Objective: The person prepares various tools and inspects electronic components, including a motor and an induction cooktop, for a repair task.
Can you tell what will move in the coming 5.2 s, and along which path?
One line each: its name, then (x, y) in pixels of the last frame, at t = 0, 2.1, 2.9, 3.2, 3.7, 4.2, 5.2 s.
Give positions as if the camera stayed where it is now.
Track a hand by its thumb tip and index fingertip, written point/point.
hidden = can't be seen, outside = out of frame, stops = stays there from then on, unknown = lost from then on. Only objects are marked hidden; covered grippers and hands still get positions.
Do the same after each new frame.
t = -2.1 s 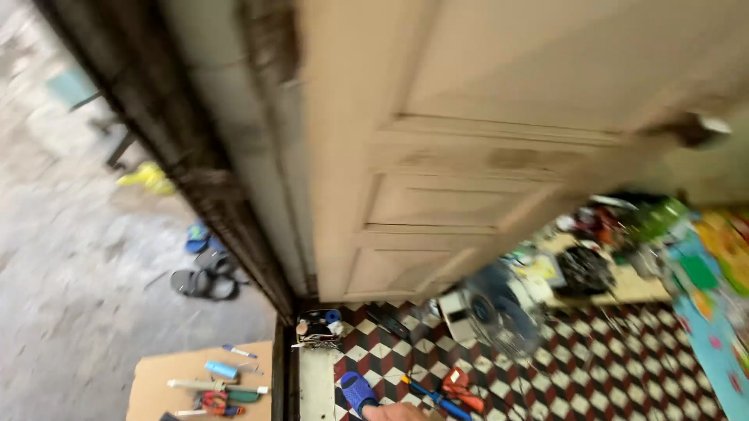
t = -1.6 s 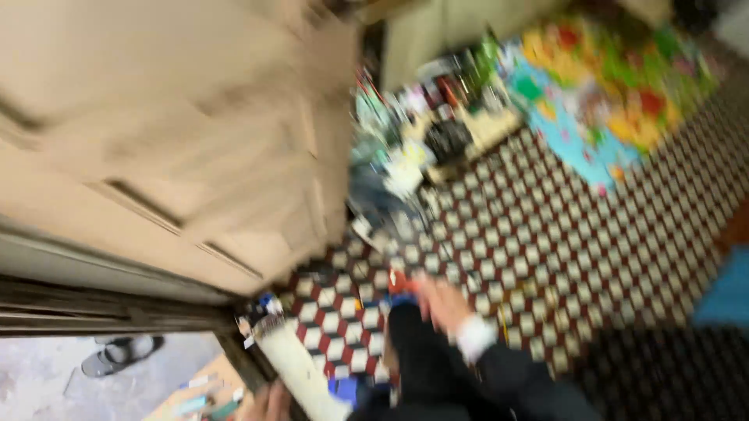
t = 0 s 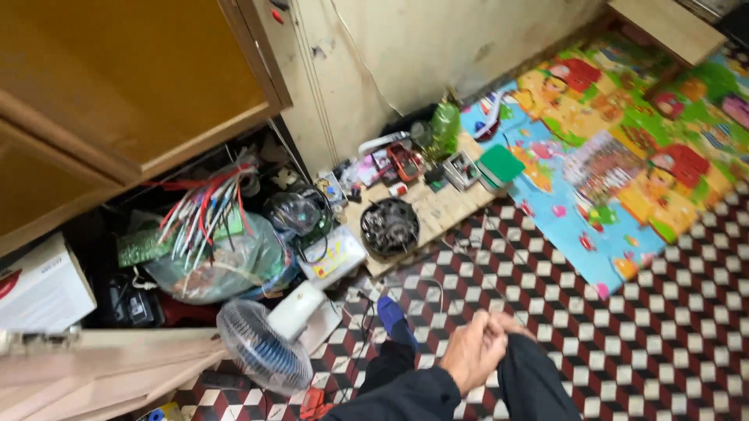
black and grey rotary switch with knob: hidden (468, 148) (460, 152) (461, 166) (418, 222) (431, 213) (428, 205)
right hand: (533, 369)/(527, 351) (490, 155)/(489, 155) (460, 157)/(464, 152) (461, 176)/(462, 166) (453, 198)/(449, 198) (440, 183)/(441, 179) (440, 193)/(445, 192)

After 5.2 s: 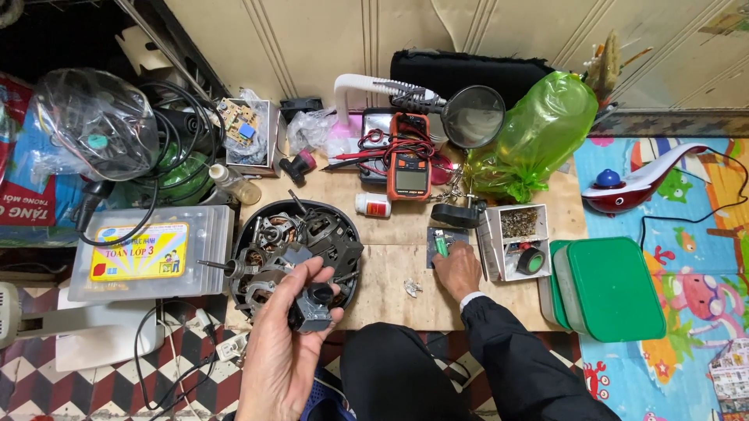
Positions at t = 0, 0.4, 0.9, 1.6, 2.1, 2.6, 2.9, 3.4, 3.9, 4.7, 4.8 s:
black and grey rotary switch with knob: (314, 308) (317, 308) (322, 310) (323, 309) (325, 309) (322, 314) (322, 315) (327, 314) stops
green lighter: (441, 244) (440, 244) (434, 236) (426, 243) (431, 248) (436, 255) (439, 259) (437, 260) (459, 272) (449, 265) (451, 265)
grey square dial plate: (446, 244) (446, 244) (438, 244) (428, 253) (426, 254) (427, 255) (433, 254) stops
left hand: (300, 269)/(319, 260) (306, 271)/(324, 261) (311, 271)/(330, 263) (317, 268)/(334, 261) (319, 270)/(337, 263) (317, 274)/(336, 265) (318, 274)/(338, 263) (322, 274)/(342, 265) stops
right hand: (442, 257)/(451, 260) (440, 255)/(454, 249) (433, 242)/(444, 232) (422, 251)/(435, 244) (422, 244)/(430, 235) (427, 247)/(429, 240) (443, 240)/(442, 234) (448, 242)/(443, 237) (460, 265)/(456, 259) (450, 259)/(438, 250) (450, 261)/(442, 252)

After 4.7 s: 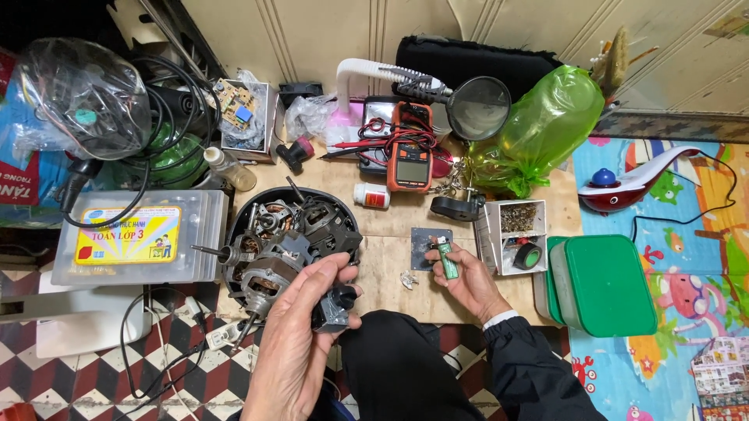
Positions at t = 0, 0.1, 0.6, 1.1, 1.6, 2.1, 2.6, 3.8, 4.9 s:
black and grey rotary switch with knob: (334, 306) (334, 306) (339, 306) (340, 307) (343, 306) (347, 299) (357, 287) (383, 301) (382, 306)
green lighter: (447, 260) (449, 260) (443, 254) (438, 251) (452, 248) (446, 246) (522, 296) hidden (512, 316)
white divided box of screws: (514, 236) (514, 236) (514, 236) (514, 236) (514, 236) (514, 236) (514, 236) (513, 239) (482, 306)
left hand: (330, 267)/(349, 257) (331, 266)/(350, 256) (333, 265)/(353, 256) (336, 266)/(355, 256) (339, 264)/(357, 256) (347, 257)/(359, 252) (355, 239)/(371, 252) (384, 262)/(399, 256) (385, 262)/(398, 259)
right hand: (448, 254)/(436, 244) (448, 256)/(440, 246) (443, 266)/(452, 247) (432, 258)/(435, 243) (439, 246)/(441, 253) (441, 249)/(448, 237) (507, 281)/(495, 290) (515, 266)/(497, 276) (513, 329)/(505, 339)

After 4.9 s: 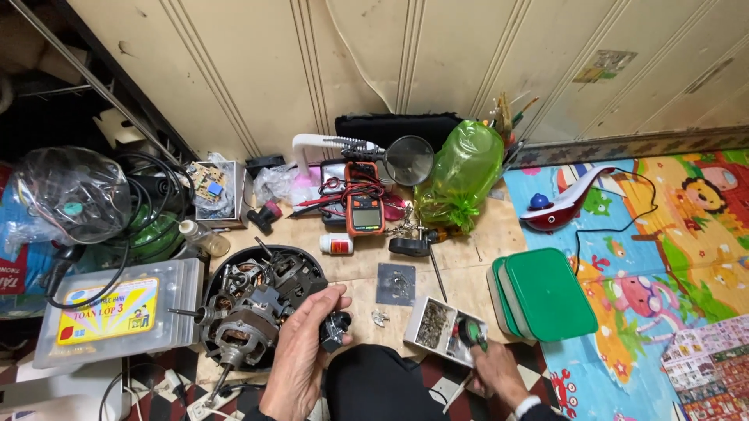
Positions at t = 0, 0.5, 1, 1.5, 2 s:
black and grey rotary switch with knob: (335, 331) (334, 332) (333, 336) (324, 351) (300, 360)
left hand: (333, 292)/(346, 289) (334, 294)/(347, 291) (331, 296)/(347, 301) (319, 292)/(337, 333) (284, 310)/(313, 324)
right hand: (478, 348)/(474, 360) (477, 338)/(476, 346) (462, 319)/(493, 320) (370, 245)/(369, 253) (364, 217)/(372, 222)

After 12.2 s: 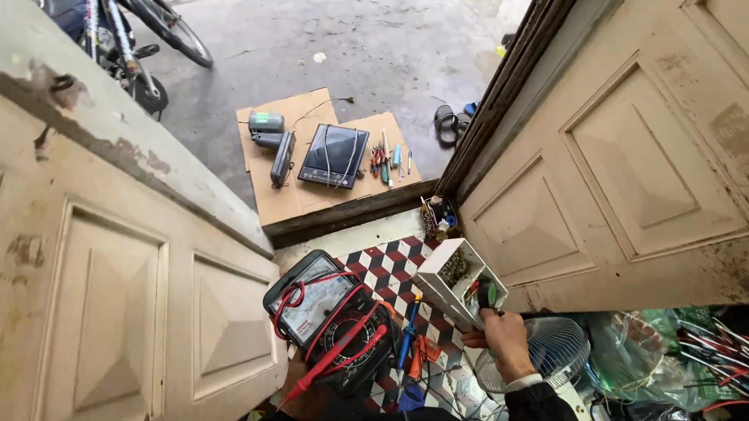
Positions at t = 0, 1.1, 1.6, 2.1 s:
green lighter: (496, 311) (437, 163) (436, 159) (445, 166)
white divided box of screws: (461, 284) (422, 152) (426, 151) (437, 160)
black analog multimeter with red leads: (329, 323) hidden hidden (370, 175)
right hand: (482, 313)/(472, 323) (426, 165)/(422, 172) (428, 162)/(430, 168) (438, 168)/(440, 175)

